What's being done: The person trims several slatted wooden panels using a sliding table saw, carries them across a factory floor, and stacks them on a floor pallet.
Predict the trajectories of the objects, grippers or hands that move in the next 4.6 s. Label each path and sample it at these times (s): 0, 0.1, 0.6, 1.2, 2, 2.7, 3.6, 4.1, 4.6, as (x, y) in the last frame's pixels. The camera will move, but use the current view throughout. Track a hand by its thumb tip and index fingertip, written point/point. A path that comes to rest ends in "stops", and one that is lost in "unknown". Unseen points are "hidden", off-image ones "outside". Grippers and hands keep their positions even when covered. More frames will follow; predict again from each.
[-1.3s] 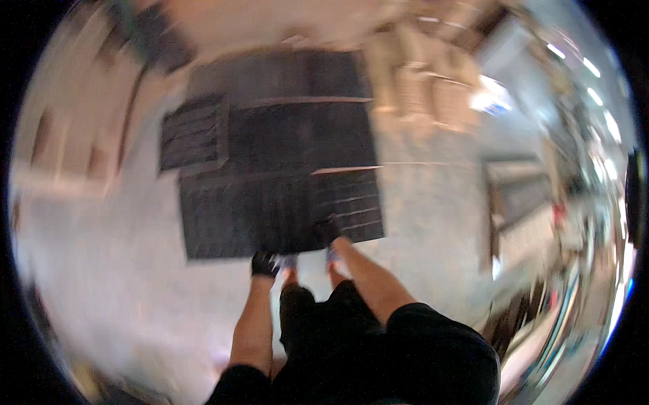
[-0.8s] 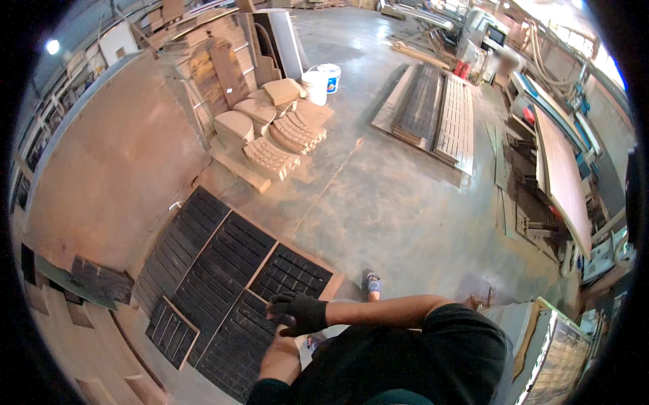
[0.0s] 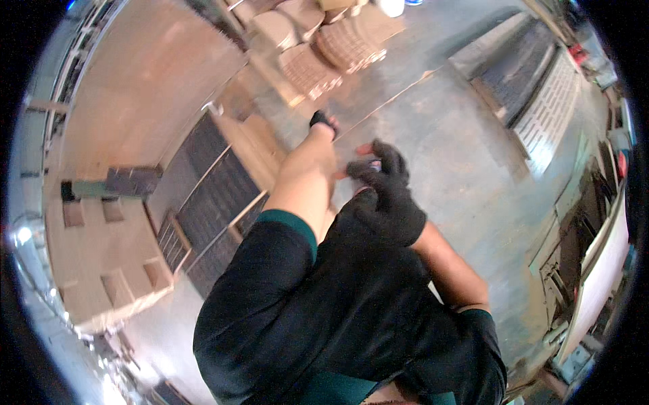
left hand: (313, 109)/(318, 111) (312, 99)/(317, 102) (327, 45)/(332, 49) (343, 12)/(347, 17) outside outside outside outside outside
right hand: (355, 207)/(342, 175) (346, 169)/(332, 136) (362, 14)/outside outside outside unknown

